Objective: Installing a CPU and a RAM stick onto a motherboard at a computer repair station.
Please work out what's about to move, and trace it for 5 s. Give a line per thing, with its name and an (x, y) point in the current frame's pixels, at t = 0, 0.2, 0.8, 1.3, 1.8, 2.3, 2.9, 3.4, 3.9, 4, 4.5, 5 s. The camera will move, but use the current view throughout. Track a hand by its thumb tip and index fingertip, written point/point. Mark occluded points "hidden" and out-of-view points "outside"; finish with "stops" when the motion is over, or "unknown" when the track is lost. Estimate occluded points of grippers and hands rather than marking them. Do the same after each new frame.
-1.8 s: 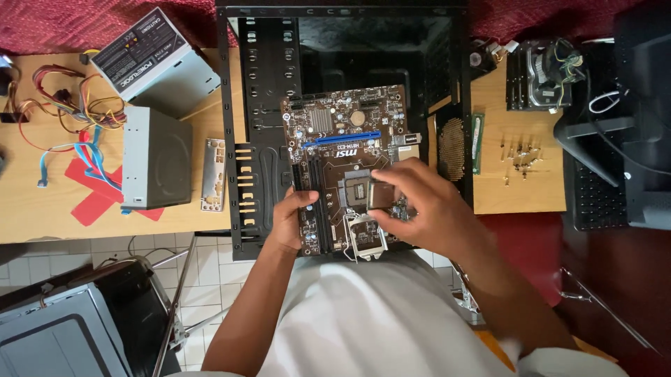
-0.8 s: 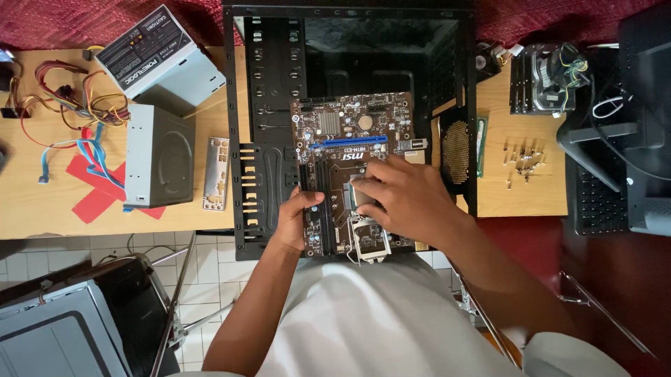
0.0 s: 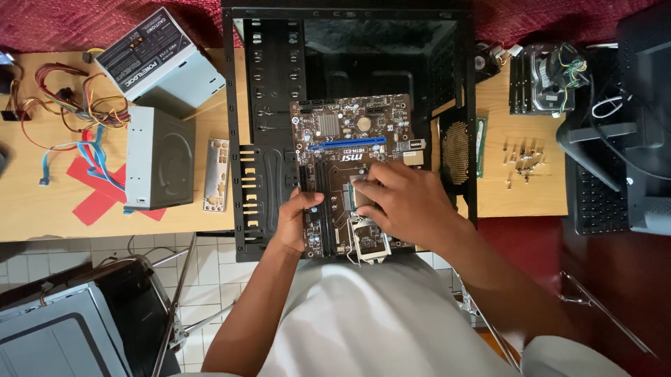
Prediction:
brown MSI motherboard: (354, 175) (354, 175) (354, 175) (351, 174) (353, 176) (369, 188) (368, 186) (370, 186) (370, 188) (371, 188) (369, 186) (376, 181)
square silver CPU chip: (364, 196) (363, 195) (363, 196) (362, 196) (360, 198) (374, 208) (374, 205) (376, 207) (376, 208) (378, 207) (375, 205) (379, 202)
left hand: (320, 203)/(321, 192) (322, 203)/(320, 192) (322, 203)/(320, 192) (309, 201)/(307, 192) (303, 209)/(305, 195) (336, 211)/(335, 193) (374, 210)/(318, 175) (378, 209)/(318, 174) (382, 205)/(307, 173) (382, 207)/(308, 173) (367, 208)/(307, 169) (378, 271)/(383, 255)
right hand: (357, 211)/(359, 190) (358, 210)/(358, 188) (360, 210)/(358, 188) (364, 208)/(365, 195) (424, 192)/(439, 165) (393, 220)/(402, 192) (392, 218)/(402, 187) (391, 217)/(403, 188) (391, 217)/(403, 187) (391, 216)/(403, 186) (392, 215)/(403, 187) (400, 208)/(413, 197)

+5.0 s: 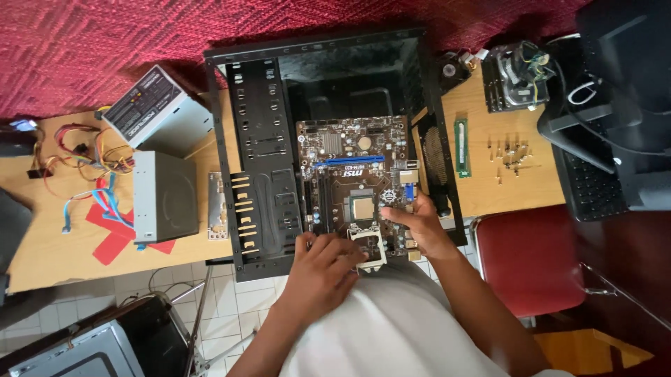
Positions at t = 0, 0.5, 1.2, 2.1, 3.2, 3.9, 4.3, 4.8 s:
left hand: (362, 272)/(365, 257) (355, 230)/(357, 230) (346, 201)/(341, 190) (348, 210)/(343, 210) (362, 265)/(352, 262) (352, 218)/(328, 195) (342, 228)/(301, 182) (339, 208)/(295, 184)

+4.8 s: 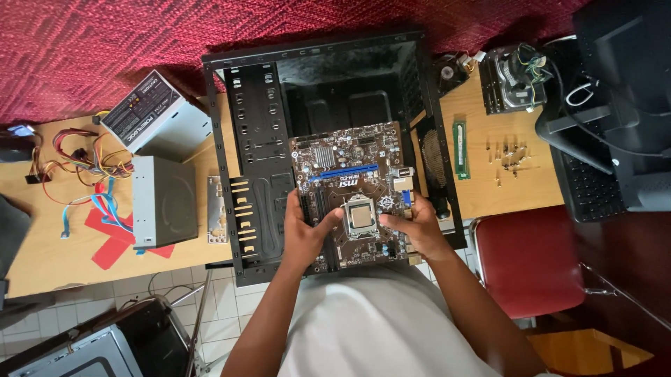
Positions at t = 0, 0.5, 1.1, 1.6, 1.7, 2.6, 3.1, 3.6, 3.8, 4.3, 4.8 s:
left hand: (340, 212)/(295, 188) (340, 212)/(312, 193) (342, 208)/(299, 195) (345, 211)/(308, 193) (343, 210)/(311, 198) (345, 207)/(307, 191) (344, 204)/(296, 189) (349, 208)/(305, 187) (350, 205)/(305, 187) (345, 209)/(316, 191) (317, 186)/(315, 189)
right hand: (380, 221)/(387, 197) (380, 221)/(386, 199) (380, 225)/(387, 201) (380, 223)/(387, 197) (380, 223)/(387, 197) (377, 217)/(384, 196) (387, 209)/(391, 192) (395, 205)/(395, 193) (388, 217)/(391, 192) (394, 213)/(399, 192) (383, 213)/(388, 191)

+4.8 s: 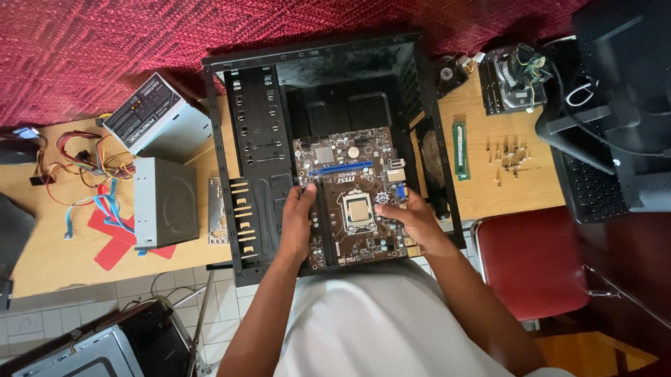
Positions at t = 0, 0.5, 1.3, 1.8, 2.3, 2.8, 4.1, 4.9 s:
brown MSI motherboard: (349, 198) (355, 190) (364, 190) (361, 198) (358, 219) (377, 224) (394, 209) (383, 212)
square silver CPU chip: (358, 210) (362, 206) (365, 212) (344, 205) (338, 221) (360, 227) (377, 216) (367, 216)
left hand: (314, 187)/(313, 190) (321, 235)/(310, 200) (323, 268)/(308, 198) (268, 198)/(281, 175) (283, 209)/(281, 200) (310, 209)/(303, 196) (307, 183)/(321, 197) (352, 219)/(335, 205)
right hand: (381, 214)/(386, 192) (383, 213)/(389, 191) (427, 198)/(409, 185) (445, 200)/(409, 192) (439, 228)/(429, 201) (400, 180)/(416, 158) (408, 163)/(424, 146) (462, 145)/(479, 142)

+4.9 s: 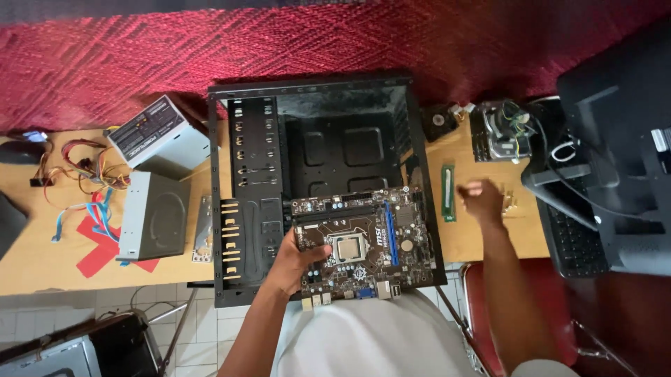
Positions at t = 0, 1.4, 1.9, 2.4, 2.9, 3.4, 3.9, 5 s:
green RAM stick: (448, 193) (479, 192) (458, 203) (402, 192) (330, 212) stops
right hand: (451, 188)/(468, 186) (464, 216)/(479, 186) (464, 202)/(461, 204) (404, 211)/(409, 194) (350, 203)/(340, 205) (341, 207)/(331, 208) stops

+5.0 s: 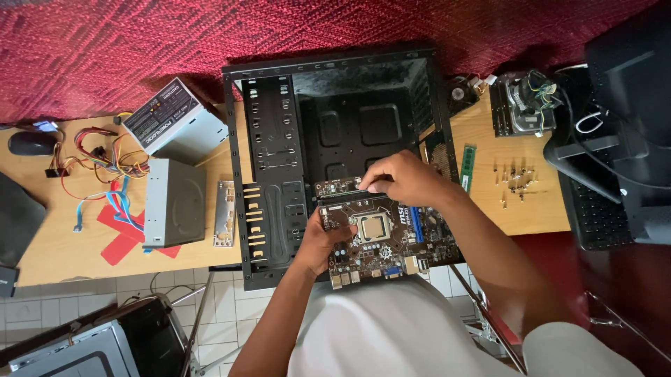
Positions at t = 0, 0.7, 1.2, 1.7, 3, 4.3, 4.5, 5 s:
brown MSI motherboard: (387, 225) (388, 227) (395, 232) (403, 227) (393, 227) (394, 234) stops
square silver CPU chip: (373, 227) (373, 228) (374, 233) (387, 224) (379, 238) hidden hidden hidden
green RAM stick: (356, 196) (360, 190) (360, 194) (375, 179) (372, 219) (373, 229) (370, 231) (373, 235)
left hand: (359, 229)/(344, 216) (348, 228)/(337, 206) (356, 233)/(345, 213) (370, 221)/(346, 184) (332, 232)/(323, 199) (336, 243)/(327, 215) (331, 242)/(328, 211) (347, 251)/(334, 215)
right hand: (369, 189)/(363, 190) (440, 169)/(446, 160) (412, 172)/(428, 166) (422, 166)/(431, 166) (421, 223)/(460, 172) (426, 235)/(461, 185) (425, 235)/(459, 184) (419, 243)/(470, 192)

